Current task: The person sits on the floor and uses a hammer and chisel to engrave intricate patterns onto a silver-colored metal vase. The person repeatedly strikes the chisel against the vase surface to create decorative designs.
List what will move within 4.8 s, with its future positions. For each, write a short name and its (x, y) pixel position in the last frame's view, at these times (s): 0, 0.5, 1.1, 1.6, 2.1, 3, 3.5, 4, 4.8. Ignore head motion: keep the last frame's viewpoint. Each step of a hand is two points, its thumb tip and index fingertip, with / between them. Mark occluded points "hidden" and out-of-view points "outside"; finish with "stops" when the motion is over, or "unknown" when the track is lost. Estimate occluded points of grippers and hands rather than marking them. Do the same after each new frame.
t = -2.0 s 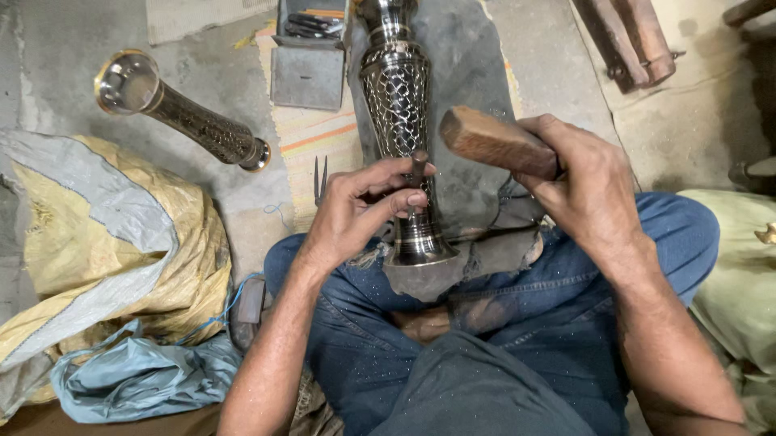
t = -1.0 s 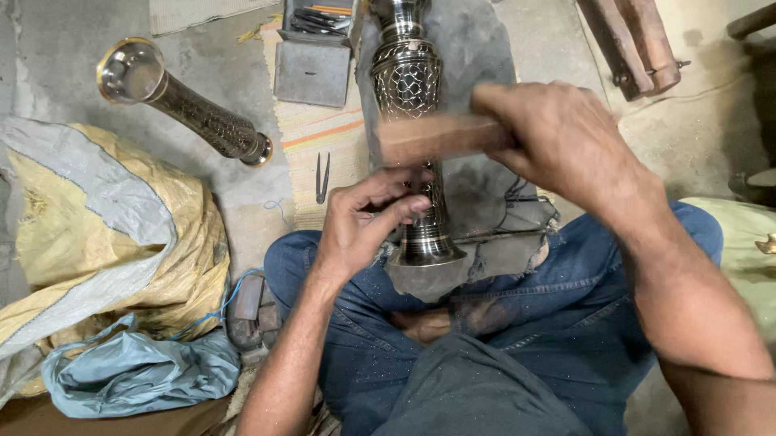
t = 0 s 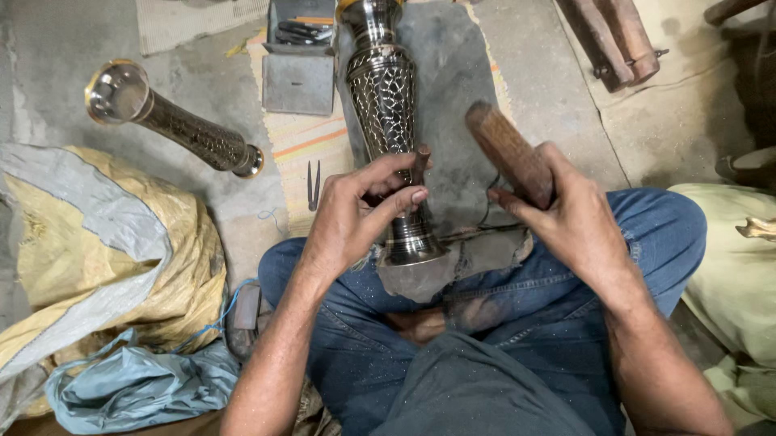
wooden block mallet: (515, 157) (523, 131) (464, 125) (482, 152) (494, 137) (450, 121) (482, 129) (451, 248) (501, 158)
small metal chisel: (417, 172) (425, 180) (398, 178) (413, 189) (407, 179) (396, 186) (406, 197) (372, 171) (430, 181)
left hand: (419, 197)/(413, 163) (429, 199)/(429, 161) (403, 193)/(396, 162) (413, 208)/(412, 176) (407, 200)/(413, 167) (403, 200)/(401, 169) (395, 214)/(407, 190) (379, 182)/(374, 150) (427, 202)/(428, 166)
right hand: (506, 203)/(522, 169) (512, 171)/(531, 145) (483, 145)/(484, 112) (495, 164)/(504, 135) (500, 156)/(508, 121) (474, 131)/(461, 91) (493, 154)/(507, 132) (472, 273)/(468, 240) (511, 180)/(527, 149)

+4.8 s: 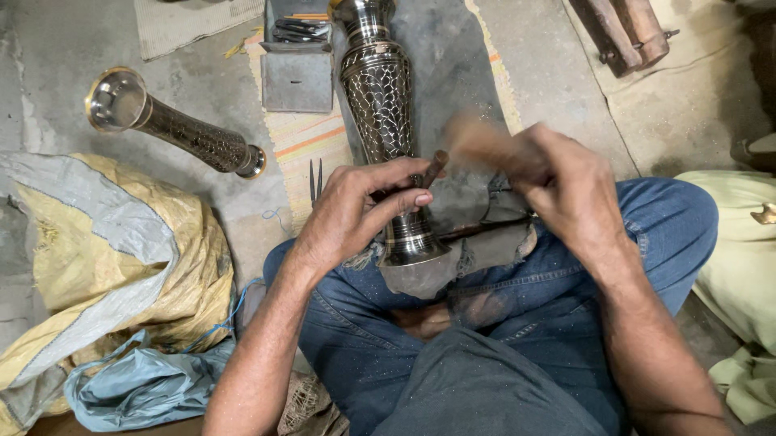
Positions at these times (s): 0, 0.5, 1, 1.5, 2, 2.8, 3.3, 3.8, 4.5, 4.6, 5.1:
wooden block mallet: (503, 150) (479, 121) (487, 147) (498, 130) (478, 123) (481, 138) (446, 272) (516, 146) (493, 148) (501, 119) (477, 145)
small metal chisel: (429, 177) (408, 173) (418, 187) (409, 179) (404, 180) (409, 195) (332, 171) (419, 167) (424, 177) (421, 174) (408, 187)
left hand: (427, 198)/(428, 162) (413, 193)/(404, 159) (418, 205)/(416, 175) (409, 199)/(413, 161) (414, 198)/(411, 166) (409, 211)/(417, 187) (343, 174)/(333, 153) (422, 189)/(414, 155) (424, 197)/(423, 163) (422, 196)/(418, 161) (411, 202)/(404, 171)
right hand: (514, 173)/(529, 141) (489, 143)/(505, 116) (504, 164)/(516, 135) (514, 155)/(516, 115) (495, 127)/(502, 103) (504, 142)/(506, 111) (477, 279)/(461, 243) (516, 195)/(532, 154) (514, 171)/(520, 140) (509, 166)/(515, 135) (493, 157)/(498, 125)

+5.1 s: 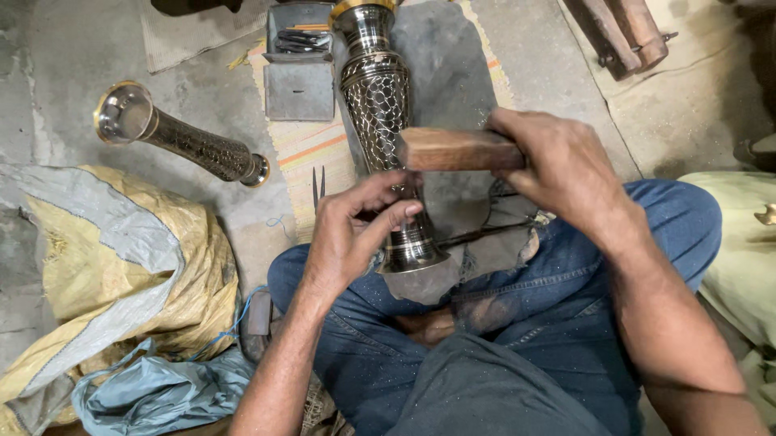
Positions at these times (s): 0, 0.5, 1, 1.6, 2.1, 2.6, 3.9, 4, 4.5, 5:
wooden block mallet: (477, 150) (495, 150) (498, 148) (456, 129) (485, 128) (440, 279) (503, 152) (516, 117) (484, 144) (521, 139)
small metal chisel: (409, 194) (428, 191) (410, 186) (397, 190) (412, 198) (333, 177) (434, 182) (428, 178) (417, 185) (407, 180)
left hand: (412, 208)/(405, 177) (427, 217)/(426, 179) (409, 206)/(415, 169) (404, 203)/(403, 175) (410, 216)/(410, 185) (346, 185)/(334, 158) (437, 202)/(430, 167) (432, 199)/(428, 163) (420, 202)/(411, 173) (411, 194)/(412, 159)
right hand: (493, 162)/(497, 131) (509, 176)/(528, 151) (506, 169)/(518, 133) (481, 139)/(475, 104) (502, 167)/(512, 136) (474, 278)/(461, 243) (517, 169)/(526, 148) (515, 173)/(518, 151) (502, 159)/(505, 124) (509, 173)/(525, 153)

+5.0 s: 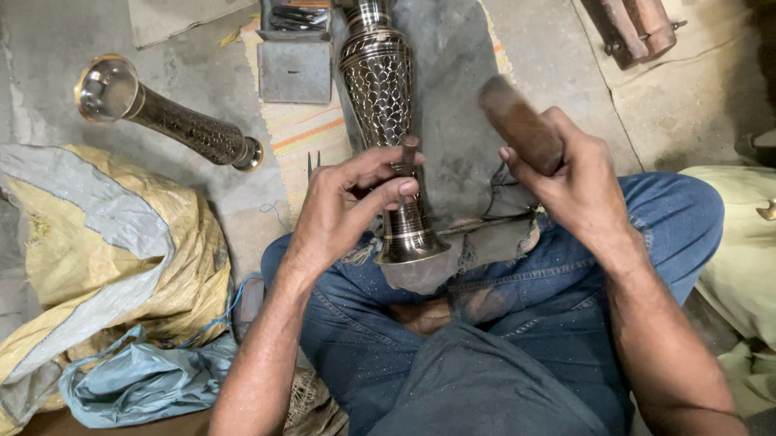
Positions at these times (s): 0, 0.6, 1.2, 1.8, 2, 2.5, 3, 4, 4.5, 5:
wooden block mallet: (524, 127) (517, 116) (476, 76) (484, 130) (471, 199) (486, 205) (514, 133) (476, 127) (504, 123) (519, 121)
small metal chisel: (407, 167) (423, 172) (398, 171) (417, 181) (370, 164) (419, 165) (433, 164) (408, 173) (424, 174) (421, 177)
left hand: (411, 182)/(412, 146) (421, 191)/(428, 158) (404, 190)/(403, 159) (409, 204)/(418, 172) (376, 179)/(373, 151) (420, 187)/(414, 145) (433, 189)/(431, 154) (413, 187)/(406, 154) (424, 198)/(423, 161) (418, 200)/(424, 163)
right hand: (511, 162)/(528, 143) (512, 154)/(527, 126) (489, 134)/(488, 94) (512, 158)/(520, 126) (488, 202)/(491, 182) (481, 240)/(488, 187) (523, 166)/(534, 129) (498, 145)/(503, 117) (513, 166)/(519, 138) (518, 158)/(531, 127)

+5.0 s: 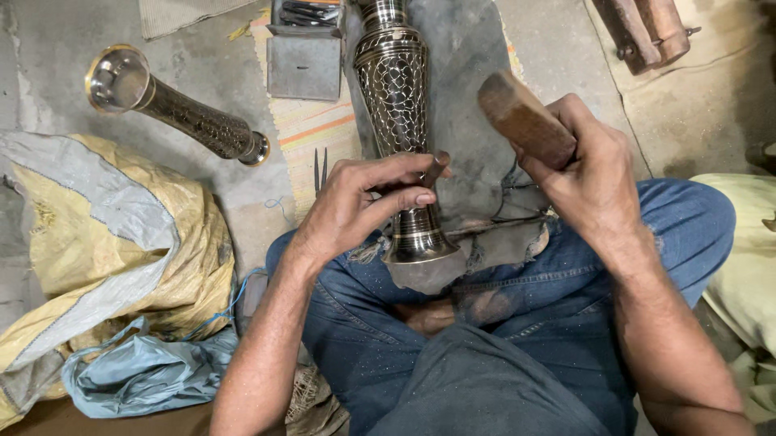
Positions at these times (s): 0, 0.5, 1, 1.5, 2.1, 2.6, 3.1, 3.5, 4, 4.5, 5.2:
wooden block mallet: (530, 122) (479, 123) (469, 86) (507, 144) (467, 205) (461, 183) (453, 191) (482, 189) (441, 217) (466, 185) (483, 176)
small metal chisel: (429, 177) (405, 174) (407, 179) (340, 164) (376, 219) (372, 232) (365, 238) (375, 231) (373, 234) (394, 226) (382, 222)
gray cloth strap: (458, 230) (458, 230) (458, 230) (458, 230) hidden hidden hidden hidden hidden (416, 224) (419, 229)
left hand: (426, 200)/(433, 162) (411, 186)/(401, 151) (410, 198)/(410, 164) (349, 171)/(348, 150) (384, 220)/(391, 211) (379, 226)/(388, 220) (373, 237)/(378, 225) (383, 232)/(387, 201) (391, 228)/(385, 211) (415, 224)/(405, 207) (405, 226)/(398, 208)
right hand: (527, 160)/(541, 129) (502, 139)/(501, 96) (494, 136)/(494, 101) (506, 173)/(517, 145) (474, 236)/(472, 199) (462, 216)/(478, 157) (456, 222)/(466, 171) (476, 221)/(493, 172) (439, 236)/(448, 194) (449, 206)/(478, 179) (451, 208)/(480, 188)

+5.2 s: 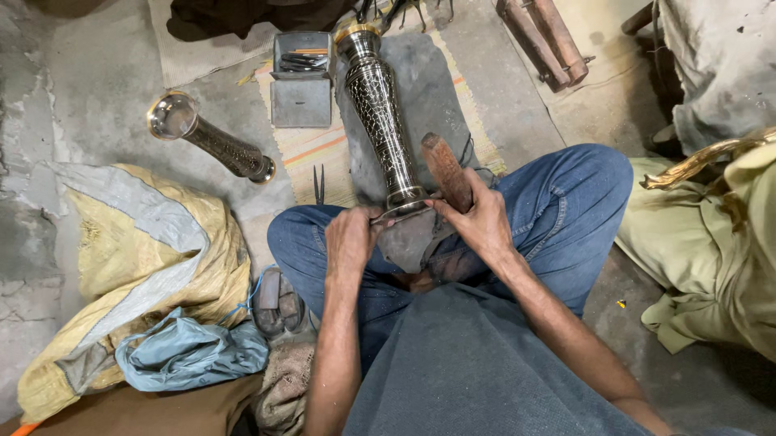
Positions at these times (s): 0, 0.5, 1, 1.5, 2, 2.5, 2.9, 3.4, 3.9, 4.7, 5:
wooden block mallet: (449, 173) (443, 180) (449, 173) (458, 193) (503, 181) (382, 65) (370, 62) (367, 67) (408, 77) (423, 37) (441, 37)
small metal chisel: (373, 219) (366, 237) (359, 206) (380, 230) (382, 231) (336, 230) (351, 186) (374, 215) (323, 72) (370, 49) (382, 50)
engraved metal vase: (381, 119) (379, 122) (379, 122) (379, 122) (379, 122) (379, 124) (381, 133) (379, 139) (386, 154) (380, 155) (380, 155)
gray cloth strap: (403, 214) (402, 216) (408, 196) (417, 208) (428, 200) stops
left hand: (392, 221)/(385, 207) (376, 234)/(373, 226) (380, 198)/(372, 205) (400, 224)/(394, 222) (402, 226)/(396, 218) (339, 229)/(338, 216) (343, 183)/(344, 177) (362, 211)/(368, 198) (327, 69)/(321, 64) (375, 66)/(369, 36) (383, 68)/(386, 35)
right hand: (427, 199)/(448, 183) (427, 205)/(449, 187) (437, 206)/(456, 188) (450, 233)/(452, 198) (505, 216)/(510, 190) (376, 102)/(388, 38) (356, 114)/(361, 30) (359, 112)/(355, 50) (393, 98)/(404, 64) (422, 72)/(435, 49) (443, 64)/(455, 41)

